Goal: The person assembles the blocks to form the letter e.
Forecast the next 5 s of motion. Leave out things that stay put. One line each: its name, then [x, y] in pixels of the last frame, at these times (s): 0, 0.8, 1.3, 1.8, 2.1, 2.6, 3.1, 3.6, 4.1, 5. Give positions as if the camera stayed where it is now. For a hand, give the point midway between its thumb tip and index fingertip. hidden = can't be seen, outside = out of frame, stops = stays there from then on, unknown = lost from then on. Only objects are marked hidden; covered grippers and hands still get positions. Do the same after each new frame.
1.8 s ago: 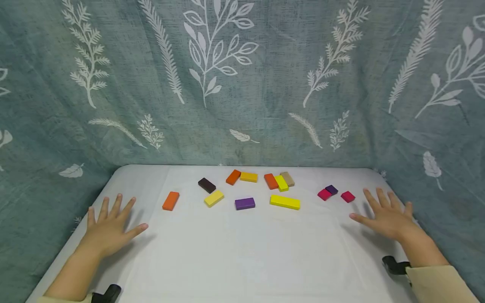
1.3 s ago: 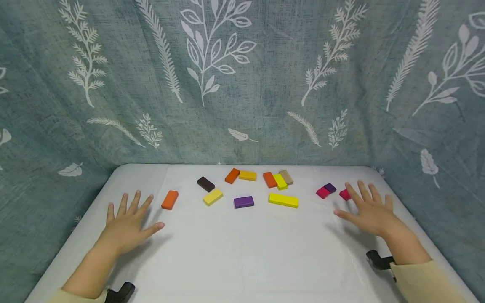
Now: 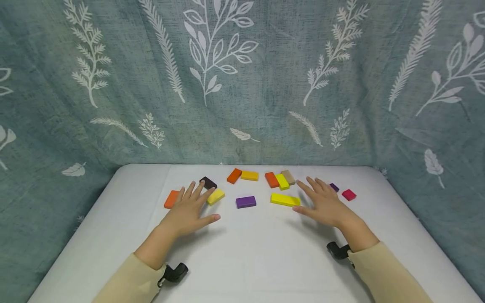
purple rectangular block: [246, 202] [246, 202] [246, 201] [245, 202] [243, 205] [241, 211] [241, 212] [241, 211] stops
long yellow block: [285, 200] [285, 200] [285, 200] [284, 201] [280, 206] [272, 211] [266, 212] [264, 211] stops
left hand: [224, 199] [249, 197] [254, 197] [253, 199] [251, 202] [248, 208] [248, 208] [248, 208] [247, 208] [245, 205]
right hand: [299, 193] [289, 195] [287, 196] [286, 198] [282, 203] [275, 208] [269, 209] [266, 208] [271, 207] [273, 204]

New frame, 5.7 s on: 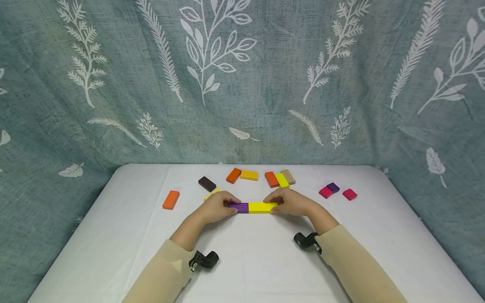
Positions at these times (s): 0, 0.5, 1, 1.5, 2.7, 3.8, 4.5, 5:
tan wooden block: [288, 177] [288, 177] [288, 177] [288, 177] [288, 176] [291, 196] [279, 195] [277, 194]
left hand: [245, 205] [251, 204] [255, 205] stops
right hand: [272, 204] [273, 203] [287, 187] [295, 176] [291, 170] [294, 193] [282, 190] [280, 190]

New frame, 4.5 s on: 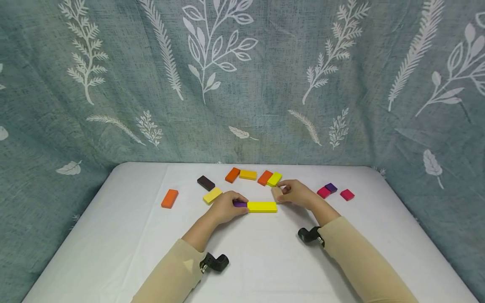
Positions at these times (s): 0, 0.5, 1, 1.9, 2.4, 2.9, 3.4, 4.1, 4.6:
short bright yellow block: [274, 179] [274, 179] [274, 179] [274, 179] [273, 178] [270, 176] [264, 177] stops
right hand: [281, 190] [279, 189] [278, 189] [278, 190] [280, 176] [277, 175] [269, 176] stops

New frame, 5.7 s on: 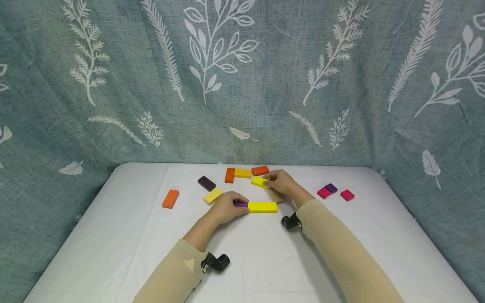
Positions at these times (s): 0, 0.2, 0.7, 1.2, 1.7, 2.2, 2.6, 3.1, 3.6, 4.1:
orange block: [260, 171] [260, 171] [260, 171] [260, 171] [260, 171] [260, 171] [259, 172] [263, 171] [252, 174] [244, 180]
right hand: [268, 180] [268, 180] [268, 180] [268, 180] [272, 171] [269, 167] [268, 171] [272, 170] [261, 172] [254, 178]

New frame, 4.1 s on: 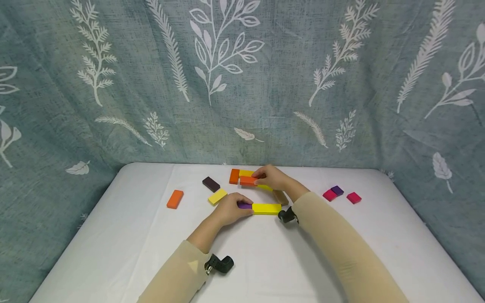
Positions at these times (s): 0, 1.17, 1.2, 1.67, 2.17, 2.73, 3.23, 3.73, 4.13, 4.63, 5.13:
right hand: [258, 179] [257, 178] [257, 178] [257, 179] [257, 179] [257, 179] [257, 178] [260, 181] [262, 188] [263, 197] [258, 202]

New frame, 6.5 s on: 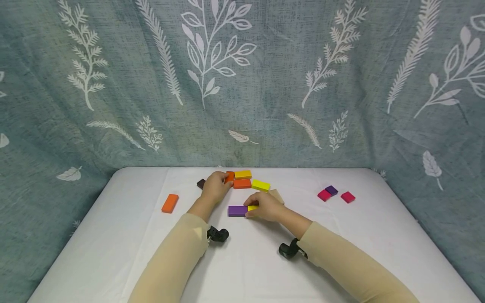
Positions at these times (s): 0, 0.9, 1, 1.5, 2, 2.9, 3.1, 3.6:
orange block: [230, 178] [227, 182] [226, 184] [223, 189] stops
left hand: [237, 177] [234, 182] [233, 183] stops

